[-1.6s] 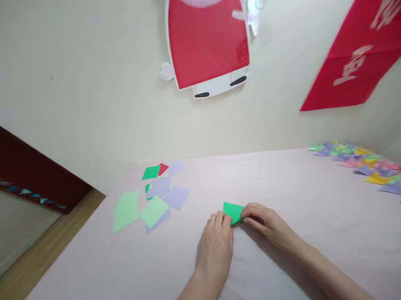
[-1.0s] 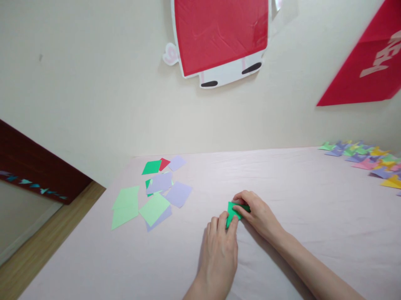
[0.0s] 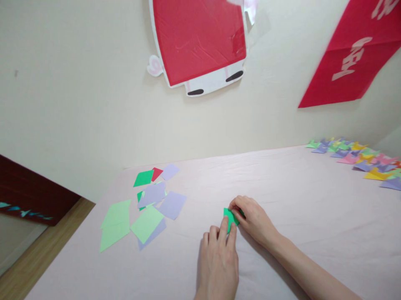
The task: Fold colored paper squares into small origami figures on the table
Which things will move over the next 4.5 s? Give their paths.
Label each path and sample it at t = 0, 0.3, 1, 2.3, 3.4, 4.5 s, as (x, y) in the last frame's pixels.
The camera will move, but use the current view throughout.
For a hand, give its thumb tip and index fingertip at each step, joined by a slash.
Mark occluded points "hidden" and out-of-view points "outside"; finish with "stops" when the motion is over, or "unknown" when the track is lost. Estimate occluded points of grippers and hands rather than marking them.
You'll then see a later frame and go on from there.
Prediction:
green origami paper: (231, 218) (233, 217) (234, 218) (240, 225) (235, 218) (235, 217)
left hand: (228, 247)/(234, 225) (232, 240)/(236, 225) (236, 246)/(235, 228) (245, 255)/(239, 228) (240, 246)/(235, 221) (245, 247)/(239, 224)
right hand: (234, 209)/(231, 213) (240, 211)/(237, 210) (248, 211)/(245, 207) (252, 217)/(244, 222) (241, 210)/(238, 213) (240, 213)/(237, 214)

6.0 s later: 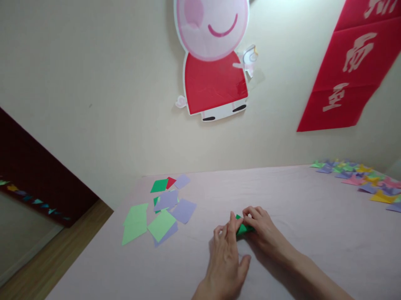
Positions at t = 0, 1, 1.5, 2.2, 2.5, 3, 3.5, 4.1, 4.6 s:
left hand: (239, 253)/(231, 216) (248, 277)/(239, 231) (237, 271)/(240, 234) (253, 277)/(246, 241) (253, 278)/(245, 240) (253, 276)/(245, 239) (261, 277)/(245, 237) (263, 278)/(242, 241) (240, 265)/(228, 241)
right hand: (253, 230)/(242, 229) (247, 233)/(249, 234) (243, 227)/(251, 234) (243, 223)/(249, 230) (243, 223)/(247, 227) (243, 220)/(246, 226) (243, 227)/(241, 226) (249, 231)/(241, 224) (256, 223)/(245, 212)

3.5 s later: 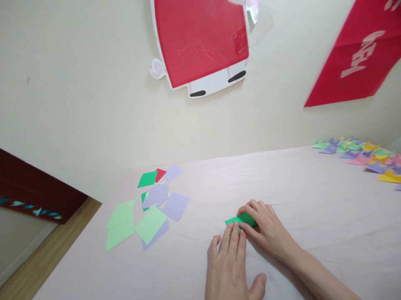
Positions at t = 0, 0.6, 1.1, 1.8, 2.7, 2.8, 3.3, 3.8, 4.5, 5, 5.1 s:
green origami paper: (241, 223) (241, 223) (241, 224) (244, 232) (241, 228) (241, 228) stops
left hand: (263, 274)/(244, 230) (265, 276)/(241, 235) (239, 262)/(226, 237) (230, 234)/(239, 240) (251, 271)/(244, 237) (255, 271)/(244, 237) (263, 271)/(244, 236) (261, 272)/(244, 236) (263, 272)/(245, 236) (259, 269)/(243, 236) (260, 270)/(244, 236)
right hand: (242, 220)/(240, 219) (249, 224)/(240, 217) (257, 216)/(244, 204) (260, 237)/(249, 244) (244, 220)/(239, 221) (242, 220)/(238, 221) stops

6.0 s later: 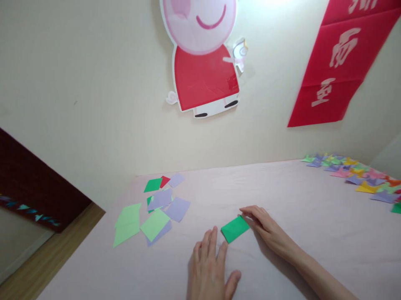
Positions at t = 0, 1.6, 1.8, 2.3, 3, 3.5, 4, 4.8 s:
green origami paper: (236, 228) (227, 210) (227, 209) (230, 216) (233, 222) (226, 210) (230, 215) (227, 219)
left hand: (232, 271)/(227, 244) (225, 217)/(219, 205) (223, 217)/(227, 217) (225, 217)/(228, 218) (223, 215)/(223, 212) (224, 216)/(221, 209) (227, 217)/(231, 218) (222, 212)/(216, 203)
right hand: (248, 218)/(240, 214) (235, 212)/(231, 212) (235, 212)/(232, 214) (234, 215)/(232, 218) (239, 219)/(234, 211) (237, 211)/(233, 211) (235, 214)/(233, 217) (235, 215)/(230, 207)

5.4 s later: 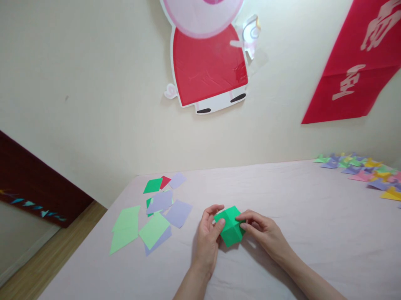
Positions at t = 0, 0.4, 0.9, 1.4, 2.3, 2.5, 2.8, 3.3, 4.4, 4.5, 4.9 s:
green origami paper: (230, 226) (236, 230) (233, 227) (231, 223) (232, 234) (232, 231) (233, 232) (233, 230) (239, 218) (240, 220) (236, 223)
left hand: (223, 219)/(219, 208) (228, 220)/(222, 210) (229, 223)/(224, 221) (230, 222)/(221, 212) (227, 221)/(224, 211) (232, 226)/(232, 223) (232, 228)/(234, 229) (229, 226)/(231, 229) (232, 227)/(235, 232) (231, 227)/(235, 231) (235, 228)/(237, 230)
right hand: (240, 224)/(236, 223) (243, 221)/(240, 224) (244, 222)/(242, 225) (244, 225)/(241, 228) (240, 230)/(240, 235) (240, 228)/(239, 232) (241, 227)/(240, 231) (240, 222)/(240, 227) (244, 224)/(238, 221) (243, 224)/(237, 223) (240, 225)/(239, 228)

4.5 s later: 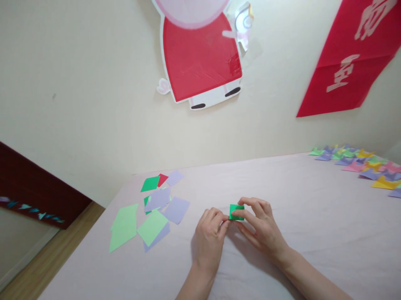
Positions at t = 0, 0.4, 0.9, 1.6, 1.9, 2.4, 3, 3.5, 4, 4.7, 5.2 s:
green origami paper: (236, 213) (233, 217) (237, 229) (233, 222) (237, 219) (239, 222) (239, 230) stops
left hand: (228, 221)/(232, 224) (232, 222)/(234, 223) (231, 219)/(231, 229) (236, 222)/(236, 226) (237, 221)/(237, 230) (237, 223)/(237, 236) (230, 243)/(243, 240) (235, 251)/(246, 240) (236, 255)/(247, 240) (242, 256)/(246, 245) (242, 258)/(246, 243)
right hand: (240, 217)/(234, 216) (236, 218)/(236, 222) (235, 218)/(236, 221) (235, 217)/(234, 219) (238, 211)/(239, 216) (237, 213)/(237, 219) (238, 219)/(234, 224) (244, 229)/(236, 226) (246, 228)/(235, 223) (249, 225)/(239, 231) (248, 222)/(242, 230)

